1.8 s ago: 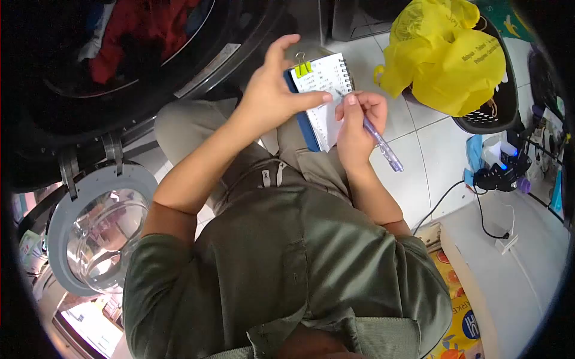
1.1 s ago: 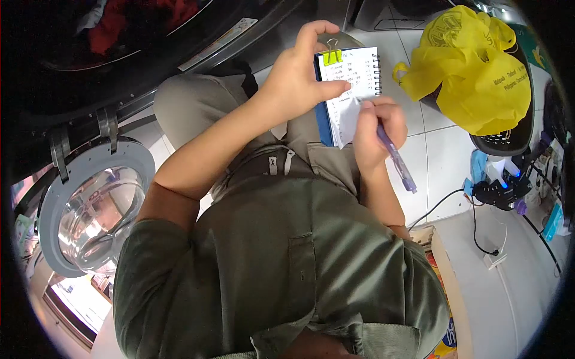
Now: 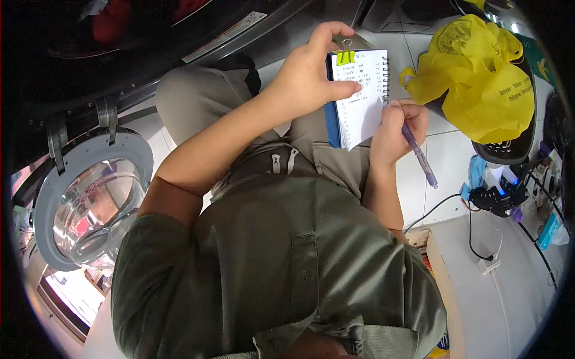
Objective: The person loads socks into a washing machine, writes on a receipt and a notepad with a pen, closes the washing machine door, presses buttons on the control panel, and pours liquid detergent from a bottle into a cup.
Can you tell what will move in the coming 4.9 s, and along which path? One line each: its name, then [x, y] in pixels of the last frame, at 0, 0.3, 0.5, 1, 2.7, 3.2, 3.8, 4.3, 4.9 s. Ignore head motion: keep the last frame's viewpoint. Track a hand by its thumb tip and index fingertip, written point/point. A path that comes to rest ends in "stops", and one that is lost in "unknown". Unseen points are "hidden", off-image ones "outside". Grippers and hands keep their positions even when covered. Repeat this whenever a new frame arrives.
spiral notepad with yellow clip: [358, 97] [359, 96] [360, 96] [342, 98] [419, 211] [419, 211] hidden hidden hidden
purple pen: [414, 148] [410, 144] [413, 145] [438, 158] hidden hidden hidden hidden hidden
round washing machine door: [93, 203] [93, 203] [93, 203] [93, 203] [93, 203] [97, 182] [129, 253] [131, 11] outside
left hand: [354, 89]/[348, 35] [355, 89]/[347, 35] [355, 89]/[347, 36] [366, 100]/[366, 44] unknown
right hand: [393, 103]/[399, 113] [390, 99]/[393, 110] [391, 100]/[396, 110] [426, 115]/[428, 118] [386, 180]/[385, 180] [415, 125]/[417, 120] [231, 341]/[207, 336] unknown

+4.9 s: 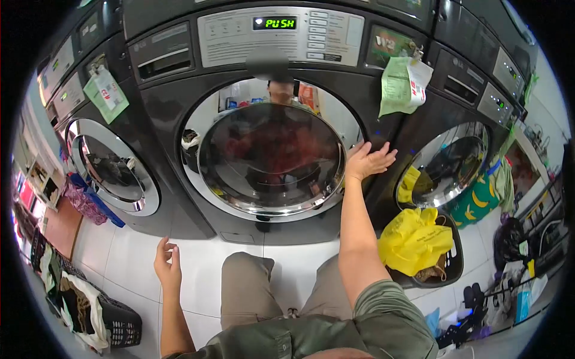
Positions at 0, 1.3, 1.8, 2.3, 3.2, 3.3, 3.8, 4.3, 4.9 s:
green and white paper receipt: [404, 85] [404, 85] [404, 85] [399, 84] [397, 96] [397, 96] [397, 96] [397, 96] hidden
yellow plastic bag: [414, 241] [414, 241] [414, 241] [414, 241] [414, 241] [414, 241] [411, 237] [459, 228] hidden
black laundry basket: [431, 257] [431, 257] [431, 257] [431, 257] [431, 257] [431, 257] [437, 252] [467, 245] hidden
left hand: [177, 249]/[169, 238] [206, 248]/[199, 235] [212, 251]/[205, 237] [216, 248]/[210, 235] [361, 273]/[369, 254] [374, 278]/[383, 257] [411, 254]/[410, 250] [455, 248]/[449, 240] [500, 239]/[493, 237]
right hand: [368, 142]/[389, 144] [300, 78]/[321, 60] [377, 129]/[394, 120] [362, 122]/[379, 108] [423, 301]/[432, 299] [438, 307]/[446, 308] [450, 272]/[454, 278] [458, 355]/outside [497, 342]/[494, 343]

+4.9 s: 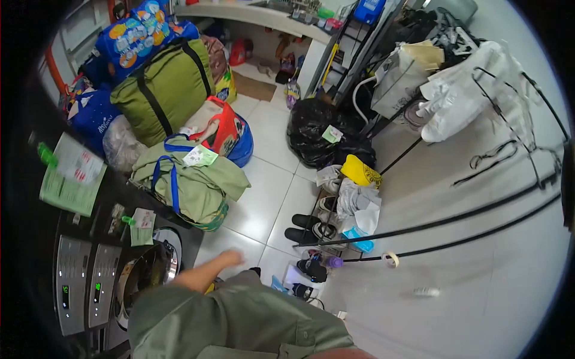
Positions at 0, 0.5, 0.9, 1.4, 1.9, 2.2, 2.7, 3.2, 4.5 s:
purple Surf fabric conditioner pouch: [293, 93] [293, 93] [293, 93] [293, 93] [291, 89] [306, 54] [335, 16] [348, 21] [346, 39]
small white pouch cap: hidden hidden hidden hidden hidden hidden hidden [338, 4] [331, 37]
left hand: [245, 265]/[238, 262] [276, 137]/[273, 134] [248, 105]/[244, 109] [252, 76]/[249, 78] [273, 63]/[272, 62] [301, 40]/[302, 39] outside [339, 2]/[339, 5] [330, 35]/[335, 37]
right hand: [335, 314]/[332, 315] [336, 213]/[338, 213] [331, 135]/[331, 134] [298, 81]/[304, 83] [297, 81]/[297, 83] [309, 43]/[310, 43] [339, 16]/[340, 17] [352, 17]/[353, 19] [347, 24]/[347, 27]

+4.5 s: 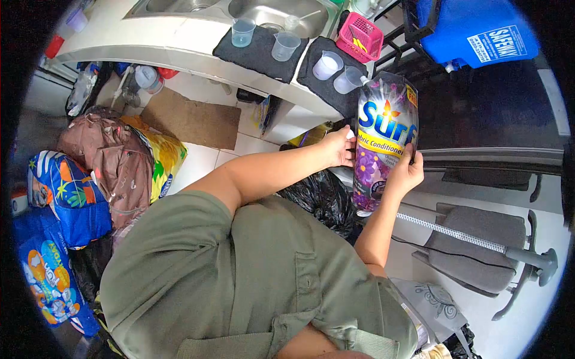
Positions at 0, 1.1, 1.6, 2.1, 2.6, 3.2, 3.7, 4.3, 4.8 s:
purple Surf fabric conditioner pouch: [385, 139] [386, 139] [390, 137] [390, 137] [390, 137] [387, 137] [386, 132] stops
small white pouch cap: [349, 135] [355, 139] [359, 139] [359, 139] [360, 139] [356, 139] [349, 121] [375, 63] [370, 69]
left hand: [347, 126]/[360, 141] [352, 131]/[369, 143] [357, 131]/[375, 142] [358, 131]/[376, 142] [358, 131]/[375, 143] [358, 130]/[373, 140] [347, 111]/[356, 124] [378, 53]/[373, 59] [384, 69]/[362, 70]
right hand: [408, 145]/[405, 149] [410, 137]/[410, 148] [412, 134]/[412, 146] [413, 133]/[413, 147] [414, 134]/[413, 146] [412, 135]/[412, 146] [405, 150]/[401, 149] [408, 152]/[403, 151] [414, 154]/[409, 154]

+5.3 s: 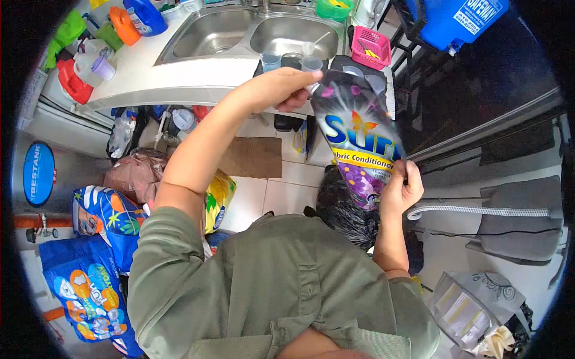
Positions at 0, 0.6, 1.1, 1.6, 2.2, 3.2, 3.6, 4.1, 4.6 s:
purple Surf fabric conditioner pouch: [358, 142] [327, 149] [322, 179] [334, 166] hidden hidden hidden hidden hidden
clear measuring cup with lilac tint: [333, 99] [333, 99] [333, 99] [333, 99] [387, 83] [301, 14] [301, 13] [304, 14] [344, 7]
left hand: [320, 74]/[301, 97] [315, 124]/[323, 109] [316, 174]/[313, 172] [328, 163]/[330, 157] [325, 49]/[326, 55] outside outside outside [278, 17]/[281, 3]
right hand: [400, 162]/[398, 167] [356, 162]/[358, 167] [331, 221]/[337, 219] [339, 225]/[342, 225] [376, 90]/[392, 78] [296, 21]/[308, 15] [297, 21]/[309, 15] [299, 20]/[310, 15] [350, 23]/[362, 15]

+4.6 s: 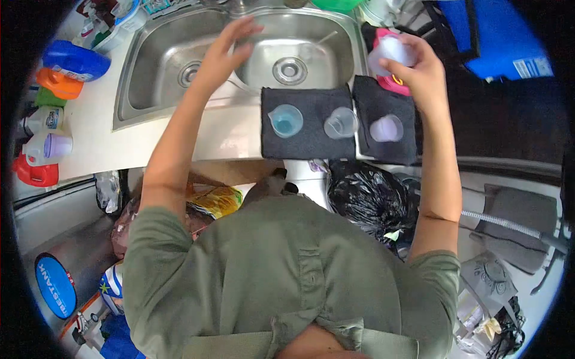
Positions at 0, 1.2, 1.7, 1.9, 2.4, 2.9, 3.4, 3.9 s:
clear measuring cup with lilac tint: [392, 57] [320, 195] hidden hidden hidden hidden hidden hidden
clear measuring cup with blue residue: [286, 121] [125, 134] [74, 206] [95, 241] [100, 253] [68, 189] [81, 155] [81, 155]
large red detergent bottle: [35, 171] [35, 171] [35, 171] [33, 174] [39, 189] [50, 141] [79, 92] [99, 88]
red bottle cap: hidden hidden hidden hidden hidden hidden [42, 101] [43, 122]
left hand: [256, 53]/[252, 18] [142, 148]/[115, 123] [82, 200]/[71, 208] [101, 235]/[92, 246] [106, 247]/[98, 259] [76, 185]/[64, 187] unknown
right hand: [383, 61]/[396, 41] [238, 103]/[244, 77] [47, 186]/[45, 179] [41, 199]/[39, 185] [32, 207]/[35, 204] [26, 177]/[35, 146] [56, 110]/[68, 84] [72, 104]/[80, 78]

